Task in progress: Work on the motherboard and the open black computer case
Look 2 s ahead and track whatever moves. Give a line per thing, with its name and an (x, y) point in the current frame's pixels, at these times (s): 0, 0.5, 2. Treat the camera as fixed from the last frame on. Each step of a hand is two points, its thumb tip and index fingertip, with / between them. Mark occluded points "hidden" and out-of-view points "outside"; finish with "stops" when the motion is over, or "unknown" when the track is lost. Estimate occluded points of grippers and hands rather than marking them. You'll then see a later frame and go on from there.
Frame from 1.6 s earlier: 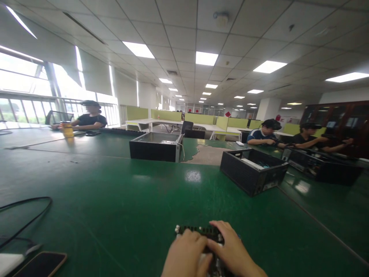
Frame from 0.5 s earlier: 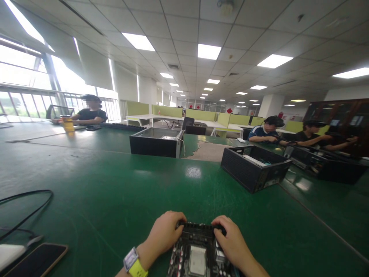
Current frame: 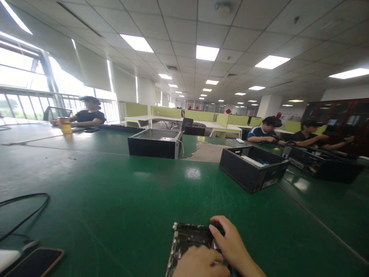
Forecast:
motherboard: (197, 257) (178, 234) (91, 194)
open black computer case with teal fan: (253, 168) hidden (265, 211)
left hand: (215, 276)/(221, 269) (197, 269)/(202, 263) (247, 212)/(239, 214)

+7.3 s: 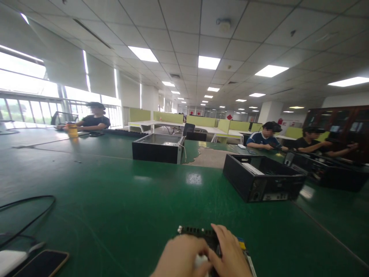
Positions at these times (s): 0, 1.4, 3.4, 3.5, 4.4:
motherboard: (209, 259) (208, 263) hidden hidden (103, 195)
right hand: (211, 250)/(212, 226) (211, 248)/(211, 228) (225, 223)/(226, 212) (231, 212)/(235, 202) (250, 176)/(260, 175)

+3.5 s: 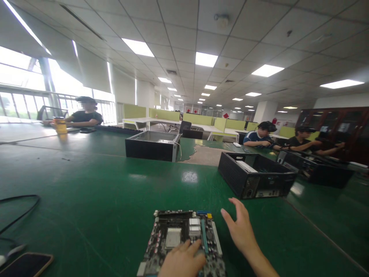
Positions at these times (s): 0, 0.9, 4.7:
open black computer case with teal fan: (256, 174) (255, 175) (212, 246)
right hand: (225, 209)/(229, 199) (243, 173)/(254, 172) (226, 231)/(219, 220)

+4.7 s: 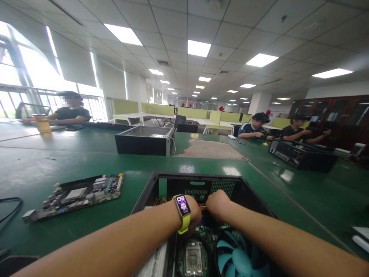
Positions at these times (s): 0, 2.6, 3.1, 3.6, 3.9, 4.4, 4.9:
motherboard: (81, 194) hidden (159, 218) (192, 254) (189, 253) stops
open black computer case with teal fan: (205, 235) (247, 163) stops
right hand: (218, 220)/(212, 210) (235, 176)/(234, 173) (201, 208)/(203, 196) (201, 229)/(199, 216) stops

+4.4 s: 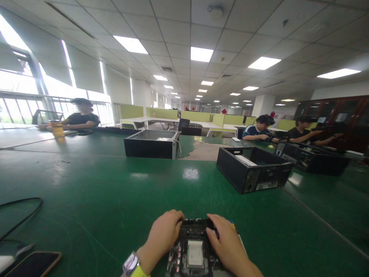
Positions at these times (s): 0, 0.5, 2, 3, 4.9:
motherboard: (201, 251) (201, 252) (188, 235) (103, 191) (107, 193)
open black computer case with teal fan: (254, 168) (254, 168) (254, 168) (254, 167) (207, 232)
left hand: (180, 222)/(184, 224) (180, 223)/(184, 222) (207, 268)/(214, 252) (116, 200)/(117, 190) (204, 240)/(202, 232)
right hand: (210, 229)/(207, 216) (210, 230)/(207, 215) (214, 216)/(214, 204) (242, 166)/(251, 166) (224, 227)/(216, 217)

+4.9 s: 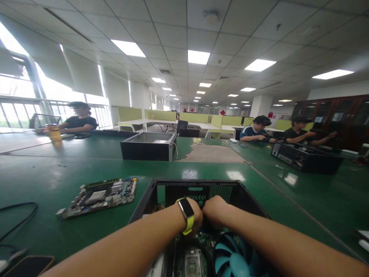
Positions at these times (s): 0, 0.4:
left hand: (197, 242)/(195, 234) (189, 242)/(189, 233)

